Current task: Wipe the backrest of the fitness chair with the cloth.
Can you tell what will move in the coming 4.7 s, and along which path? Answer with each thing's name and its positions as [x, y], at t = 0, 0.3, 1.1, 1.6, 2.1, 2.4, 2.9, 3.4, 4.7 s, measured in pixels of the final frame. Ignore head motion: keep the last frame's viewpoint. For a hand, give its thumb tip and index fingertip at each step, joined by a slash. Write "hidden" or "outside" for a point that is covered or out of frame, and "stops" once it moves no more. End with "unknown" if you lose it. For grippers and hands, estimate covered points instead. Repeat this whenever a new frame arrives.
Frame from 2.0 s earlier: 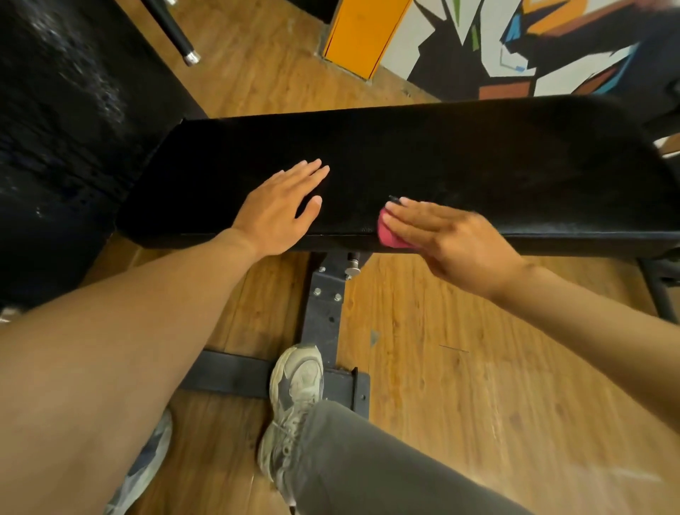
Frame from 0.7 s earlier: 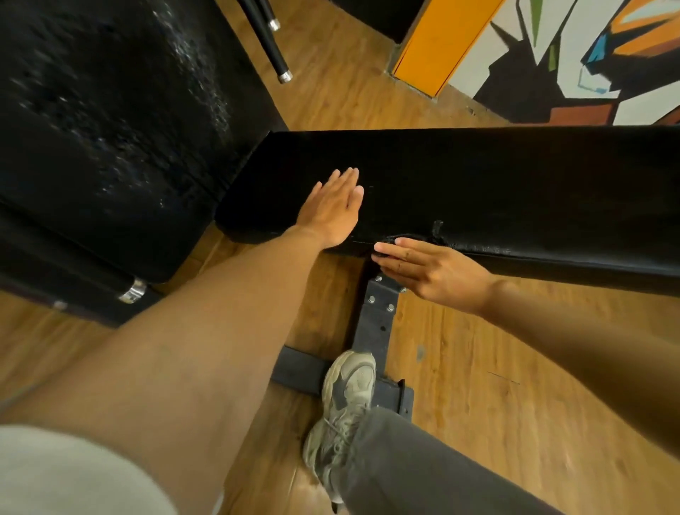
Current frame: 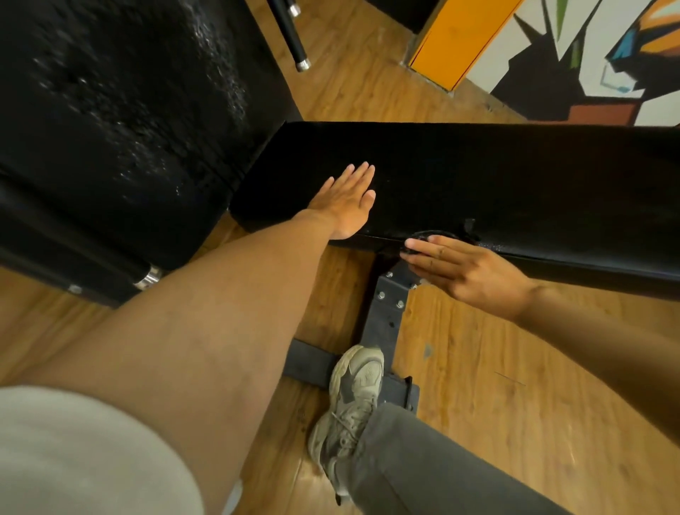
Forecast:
pink and black cleaning cloth: [438, 238] [489, 254] [430, 240] [448, 246] [433, 235] [356, 223] [366, 235] [314, 227] [273, 220]
left hand: [366, 190]/[368, 164] [367, 190]/[368, 165] [367, 190]/[368, 165] [353, 196]/[354, 169] [331, 201]/[325, 172] [293, 206]/[278, 180] [267, 201]/[262, 176] [245, 195]/[258, 171] [202, 210]/[249, 176]
right hand: [460, 266]/[413, 258] [531, 281]/[473, 266] [451, 271]/[395, 268] [467, 275]/[425, 259] [469, 268]/[420, 250] [361, 259]/[328, 246] [391, 269]/[361, 253] [330, 266]/[302, 246] [293, 254]/[270, 243]

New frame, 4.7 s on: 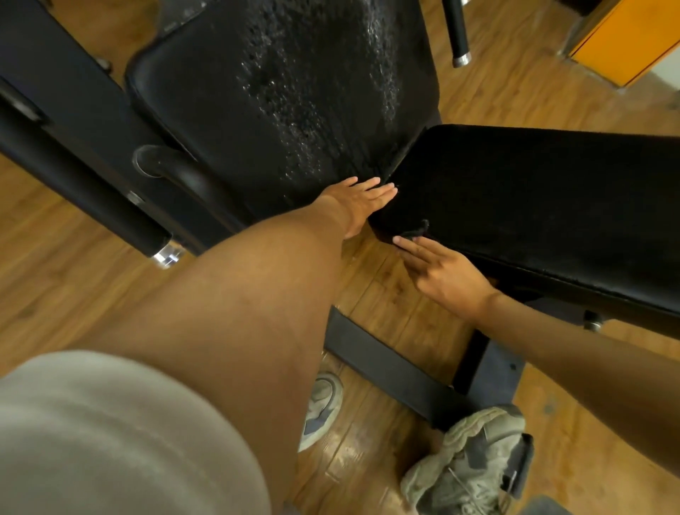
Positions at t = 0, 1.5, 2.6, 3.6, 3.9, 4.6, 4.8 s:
pink and black cleaning cloth: [411, 235] [607, 300] [393, 228] outside outside [458, 251] [419, 235]
left hand: [342, 215]/[394, 184] [356, 213]/[395, 186] [361, 215]/[393, 185] [395, 253]/[444, 217] [390, 251]/[444, 215] [360, 226]/[413, 194] [362, 223]/[411, 190]
right hand: [427, 275]/[404, 258] [663, 340]/[601, 308] [393, 259]/[385, 252] outside outside [459, 289]/[438, 273] [415, 265]/[402, 257]

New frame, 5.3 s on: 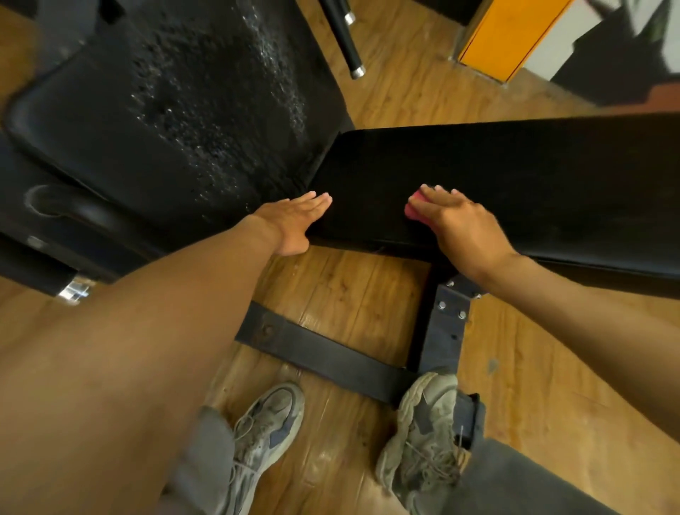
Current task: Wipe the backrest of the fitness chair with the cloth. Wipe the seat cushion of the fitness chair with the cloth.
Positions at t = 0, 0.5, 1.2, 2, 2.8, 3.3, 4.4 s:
pink and black cleaning cloth: [418, 208] [401, 217] [323, 203] [484, 203] [375, 226] [85, 154] [55, 134]
left hand: [294, 235]/[327, 195] [294, 275]/[324, 220] [282, 268]/[297, 216] [282, 283]/[304, 225] [116, 236]/[119, 164] [38, 190]/outside [32, 189]/outside
right hand: [435, 228]/[413, 199] [411, 229]/[393, 209] [338, 212]/[316, 204] [503, 229]/[482, 197] [394, 245]/[361, 222] [102, 168]/[63, 130] [80, 135]/[18, 96]

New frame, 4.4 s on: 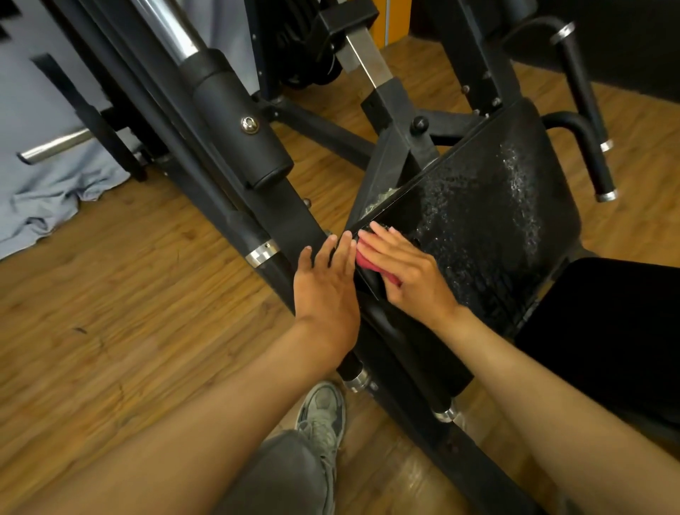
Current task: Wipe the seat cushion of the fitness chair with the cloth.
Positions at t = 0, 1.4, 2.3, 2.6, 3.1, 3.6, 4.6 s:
pink and black cleaning cloth: [371, 261] [439, 182] [494, 134] [509, 118] [512, 128] [510, 124] [474, 155]
left hand: [349, 297]/[351, 236] [405, 199]/[408, 159] [440, 173]/[444, 139] [440, 173]/[444, 140] [440, 171]/[445, 137] [440, 172]/[444, 139] [424, 193]/[427, 153]
right hand: [383, 262]/[362, 238] [445, 196]/[440, 163] [499, 148]/[495, 119] [508, 125]/[508, 101] [510, 137]/[511, 114] [508, 134]/[506, 109] [474, 166]/[472, 137]

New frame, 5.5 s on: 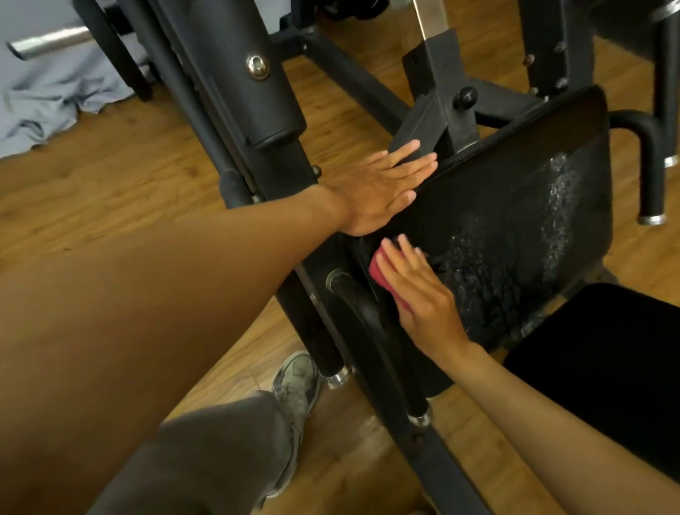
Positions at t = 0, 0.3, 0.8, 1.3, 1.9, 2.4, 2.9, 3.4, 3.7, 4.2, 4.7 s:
pink and black cleaning cloth: [384, 272] [376, 275] [509, 200] [530, 171] [594, 141] [596, 135] [593, 110] [530, 117] [556, 96] [556, 99] [513, 126]
left hand: [412, 189]/[431, 158] [413, 189]/[432, 158] [441, 199]/[464, 158] [444, 206]/[472, 164] [491, 195]/[522, 155] [496, 192]/[524, 151] [497, 191]/[526, 148] [497, 188]/[526, 144] [475, 204]/[500, 154] [458, 227]/[473, 171] [451, 239]/[474, 191]
right hand: [394, 280]/[387, 250] [385, 277]/[374, 252] [508, 212]/[519, 178] [528, 179]/[540, 148] [590, 145]/[600, 124] [592, 146]/[592, 129] [591, 117]/[603, 82] [533, 122]/[511, 122] [563, 102]/[543, 103] [566, 105]/[541, 104] [530, 132]/[496, 123]

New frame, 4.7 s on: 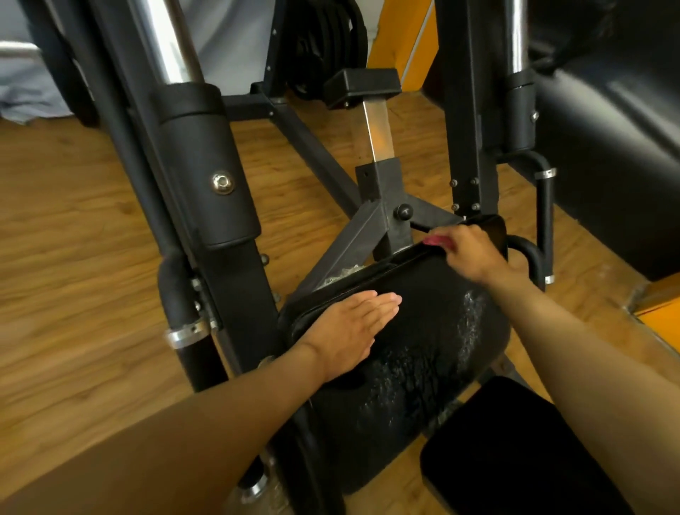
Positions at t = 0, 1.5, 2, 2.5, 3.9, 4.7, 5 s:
pink and black cleaning cloth: [438, 241] [378, 271] [449, 233] [479, 220] [426, 250] [476, 232] [398, 277]
left hand: [381, 338]/[404, 298] [360, 356]/[364, 304] [375, 338]/[381, 289] stops
right hand: [451, 249]/[425, 236] [391, 276]/[367, 265] [461, 244]/[440, 233] [485, 225]/[469, 218] [432, 257]/[412, 244] [473, 245]/[474, 219] [399, 299]/[393, 268]

